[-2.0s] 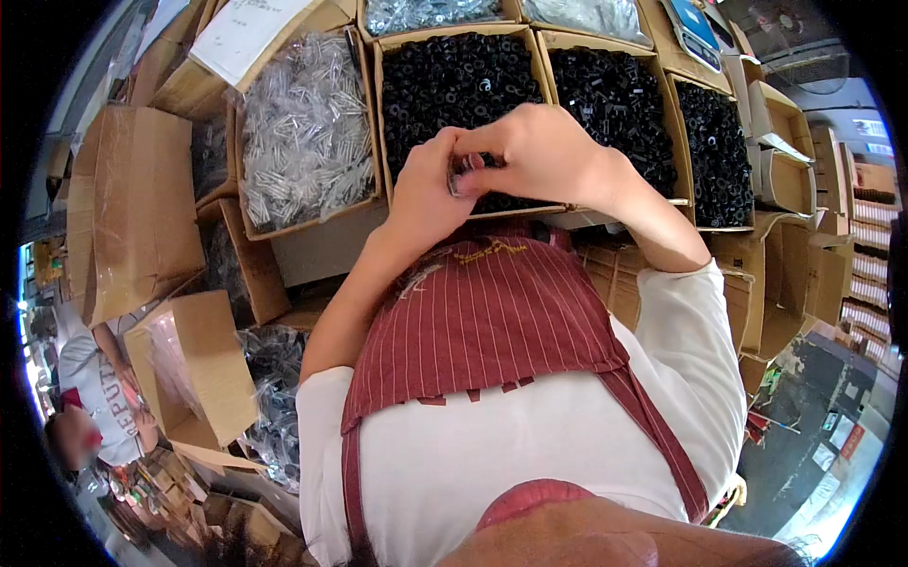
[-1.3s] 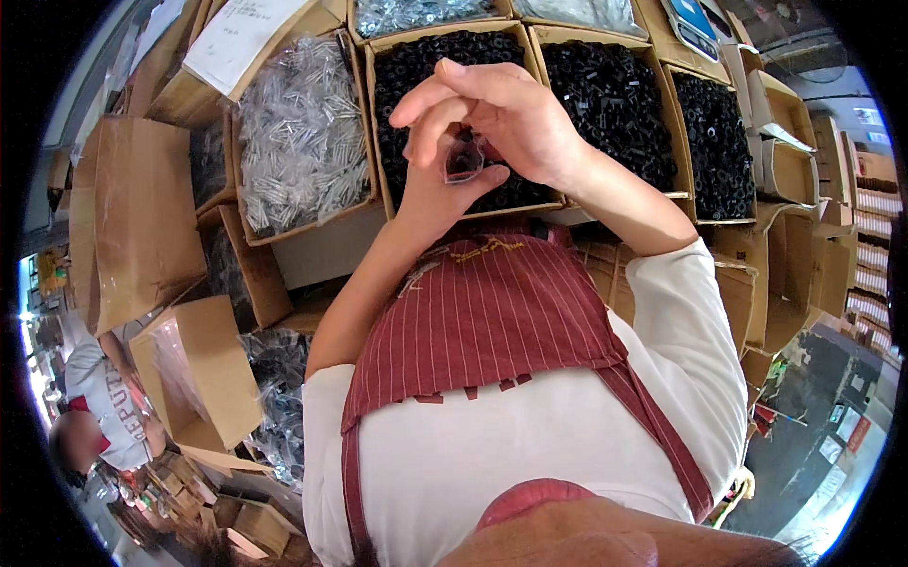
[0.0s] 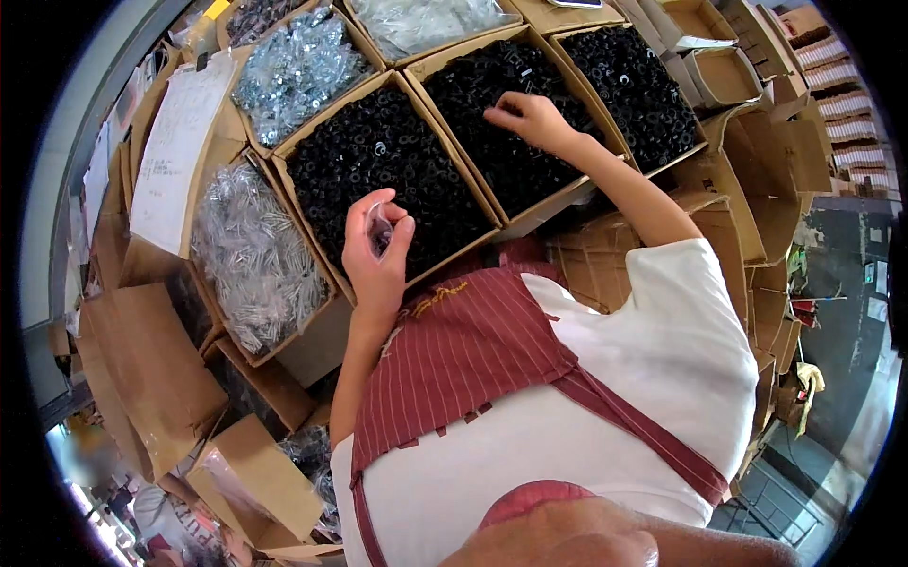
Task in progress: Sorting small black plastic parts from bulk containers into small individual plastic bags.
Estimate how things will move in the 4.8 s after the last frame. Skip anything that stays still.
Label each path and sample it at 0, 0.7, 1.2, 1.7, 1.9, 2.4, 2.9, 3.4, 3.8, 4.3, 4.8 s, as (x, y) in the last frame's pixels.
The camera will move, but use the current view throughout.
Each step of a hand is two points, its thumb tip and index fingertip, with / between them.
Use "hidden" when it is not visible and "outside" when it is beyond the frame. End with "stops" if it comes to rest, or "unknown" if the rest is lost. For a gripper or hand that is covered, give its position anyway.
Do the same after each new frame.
handful of black plastic spacers: (509, 109) (506, 104) (520, 103) (532, 100) (534, 102) (507, 101) (531, 101) (509, 104) (503, 101) (524, 100) hidden
left hand: (409, 220)/(393, 192) (409, 221)/(397, 195) (400, 220)/(387, 193) (403, 223)/(397, 200) (400, 223)/(394, 200) (391, 222)/(384, 198) (385, 219)/(380, 197) (382, 222)/(379, 201) (385, 221)/(382, 200) stops
right hand: (486, 113)/(493, 106) (515, 72)/(492, 91) (528, 62)/(493, 91) (520, 82)/(506, 105) (519, 84)/(515, 103) (525, 62)/(484, 77) (529, 74)/(507, 72) (523, 73)/(485, 82) (515, 102)/(480, 87) (522, 76)/(512, 84) (501, 130)/(515, 123)

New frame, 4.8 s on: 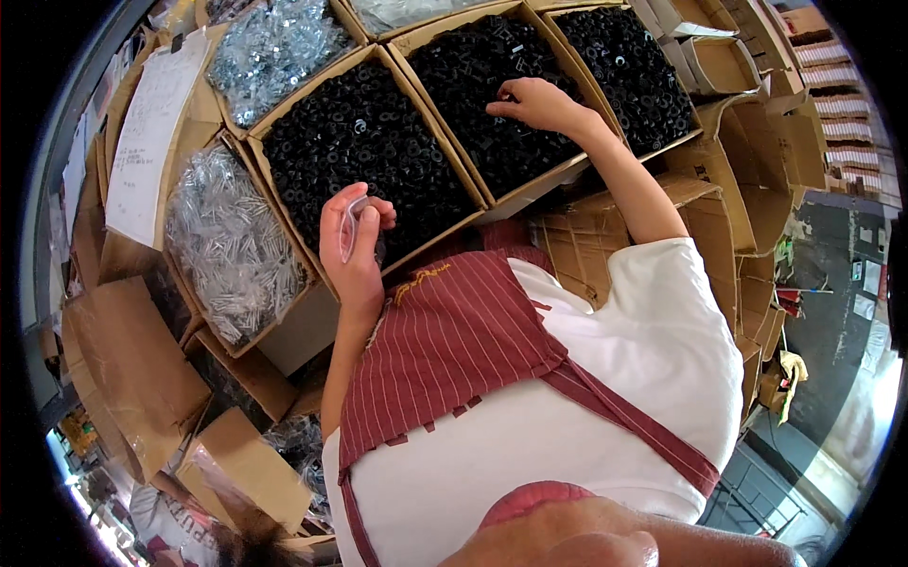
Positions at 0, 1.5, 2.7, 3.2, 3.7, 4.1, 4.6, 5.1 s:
small clear zip bag: (350, 231) (403, 210) (396, 207) (378, 198) (380, 199) (370, 199) (366, 203) (353, 172)
handful of black plastic spacers: hidden (401, 170) (358, 168) (351, 170) (380, 196) hidden hidden hidden
left hand: (369, 207)/(366, 186) (416, 200)/(416, 186) (427, 203)/(411, 184) (413, 195)/(399, 187) (410, 194)/(389, 172) (402, 195)/(387, 170) (383, 210)/(387, 173) (354, 209)/(367, 178)
right hand: (488, 107)/(503, 100) (416, 172)/(392, 152) (363, 156)/(310, 166) (380, 181)/(312, 182) (346, 179)/(316, 190) (340, 179)/(299, 179) (362, 158)/(352, 151) (369, 154)/(361, 145)

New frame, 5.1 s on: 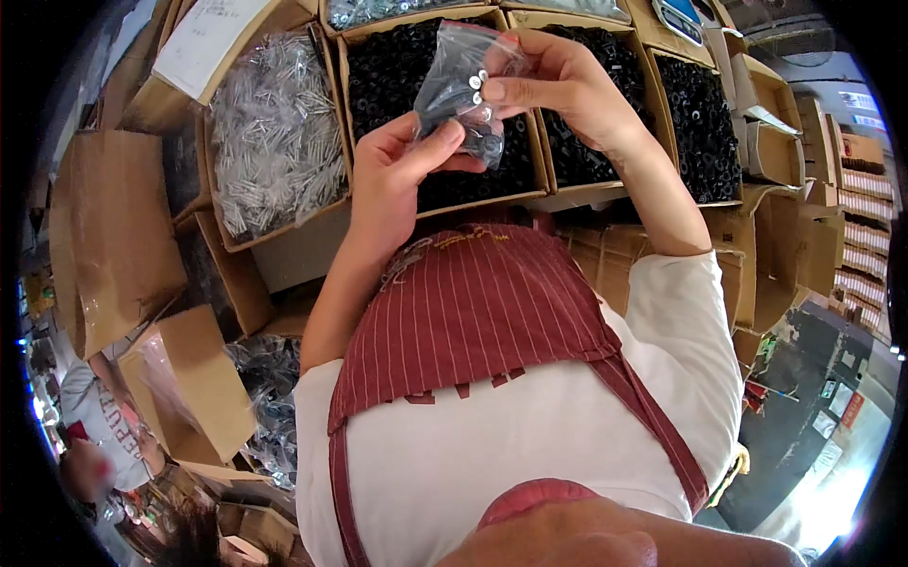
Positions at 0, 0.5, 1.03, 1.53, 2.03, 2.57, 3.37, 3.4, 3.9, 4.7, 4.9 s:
small clear zip bag: (467, 96) (483, 85) (483, 92) (479, 95) (471, 104) (479, 104) (463, 105) (463, 106) (467, 126) (464, 168) (440, 158)
left hand: (454, 129)/(472, 110) (451, 148)/(475, 105) (453, 127)/(465, 111) (443, 127)/(459, 116) (447, 132)/(459, 118) (454, 144)/(459, 111) (441, 136)/(445, 118) (441, 136)/(445, 117) (451, 140)/(444, 109) (500, 190)/(495, 158) (477, 157)/(474, 124)
right hand: (496, 85)/(485, 76) (526, 45)/(520, 38) (519, 61)/(501, 38) (513, 71)/(492, 51) (498, 102)/(486, 77) (509, 76)/(492, 58) (491, 102)/(481, 77) (488, 107)/(478, 79) (481, 134)/(468, 95) (565, 105)/(542, 85) (655, 64)/(664, 55)

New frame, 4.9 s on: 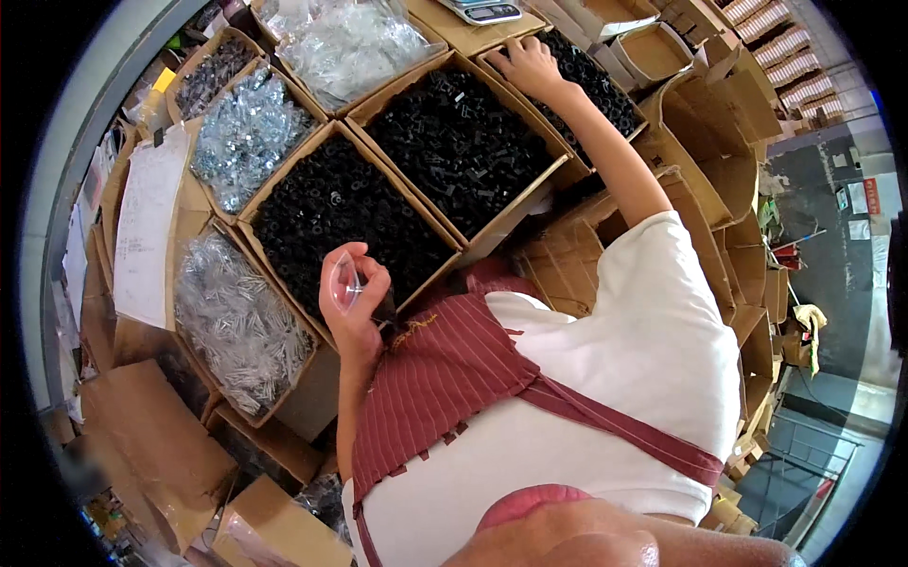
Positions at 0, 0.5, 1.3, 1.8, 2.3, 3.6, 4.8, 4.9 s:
small clear zip bag: (355, 288) (332, 304) (344, 295) (348, 297) (350, 299) (362, 274) stops
handful of black plastic rings: hidden hidden (559, 65) (546, 58) (541, 63) (337, 266) hidden hidden
left hand: (379, 270)/(363, 244) (350, 280)/(335, 264) (365, 275)/(351, 255) (370, 278)/(355, 255) (370, 280)/(355, 257) (394, 277)/(380, 240) (404, 278)/(380, 236) (401, 282)/(374, 234)
right hand: (489, 65)/(493, 50) (509, 67)/(521, 61) (569, 50)/(552, 45) (564, 53)/(540, 37) (549, 64)/(533, 38) (339, 247)/(315, 260) (331, 256)/(294, 268) (357, 250)/(327, 263)

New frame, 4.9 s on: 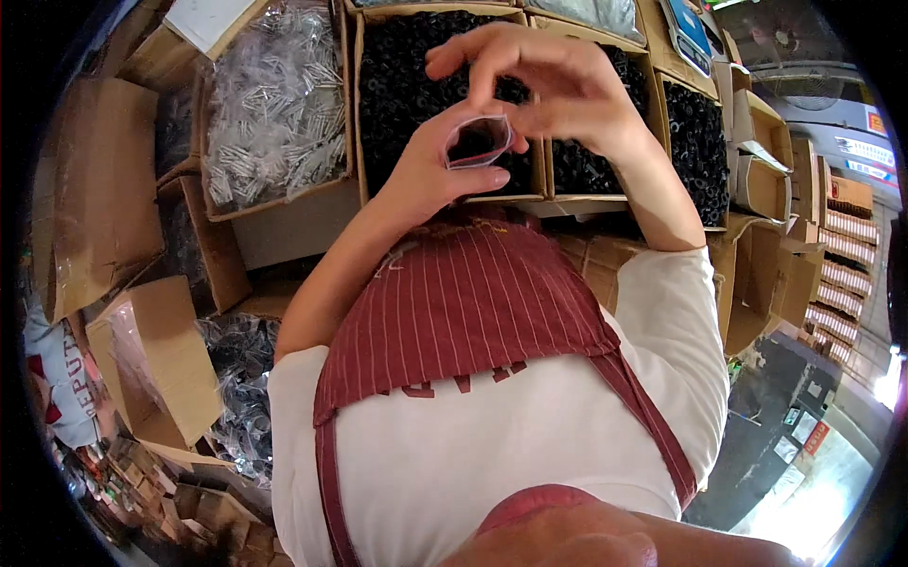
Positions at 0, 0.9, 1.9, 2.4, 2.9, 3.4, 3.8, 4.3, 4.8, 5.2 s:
small clear zip bag: (478, 143) (459, 133) (541, 189) (672, 305) hidden hidden hidden hidden hidden hidden
small clear zip bag: hidden hidden hidden hidden hidden hidden hidden hidden (154, 213) (327, 138)
left hand: (509, 180)/(520, 121) (439, 100)/(438, 99) (499, 101)/(511, 109) (443, 123)/(456, 115) (258, 86)/(286, 74) (118, 326)/(115, 337) (149, 325)/(146, 337) (137, 340)/(146, 350) (146, 260)/(152, 215) (314, 214)/(297, 151)
right hand: (524, 119)/(484, 103) (471, 113)/(478, 88) (541, 194)/(506, 144) (700, 297)/(712, 284) (581, 200)/(571, 177) (575, 161)/(562, 146) (563, 129)/(540, 108) (542, 127)/(510, 82) (357, 178)/(313, 124) (372, 113)/(359, 105)

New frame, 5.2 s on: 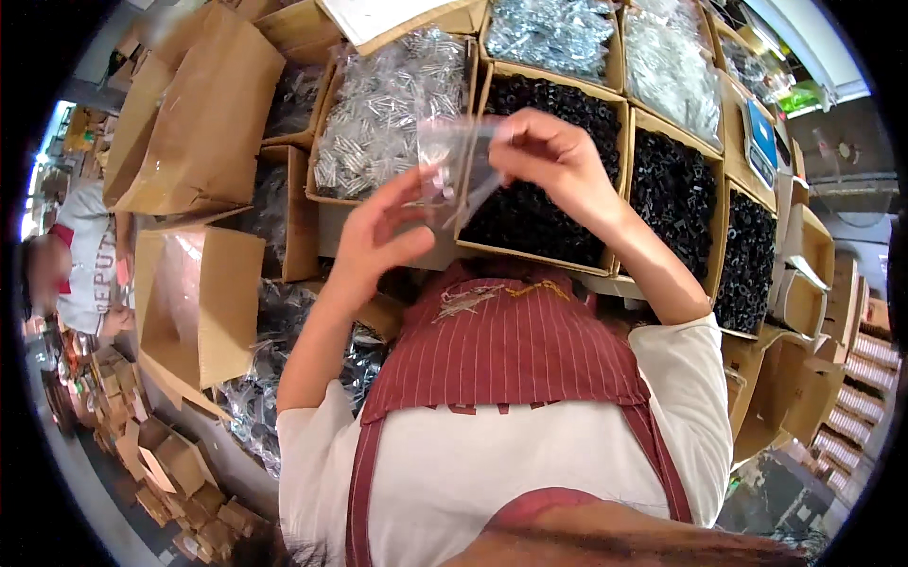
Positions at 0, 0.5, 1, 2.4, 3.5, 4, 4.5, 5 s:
small clear zip bag: (457, 164) (459, 242) (457, 228) (454, 205) (477, 211) (478, 210) (481, 211) (485, 216)
handful of black plastic washers: hidden hidden hidden hidden (579, 183) (591, 166) (589, 171) (587, 181)
left hand: (427, 224)/(424, 166) (464, 210)/(446, 217) (488, 211)/(451, 203) (465, 206)/(466, 179) (502, 210)/(498, 177) (505, 208)/(501, 176) (505, 210)/(502, 178) (510, 218)/(510, 188)
right hand: (501, 157)/(491, 147) (491, 239)/(479, 214) (537, 200)/(504, 177) (520, 172)/(550, 154) (586, 161)/(559, 157) (625, 142)/(574, 138) (613, 176)/(570, 142) (592, 164)/(563, 152)

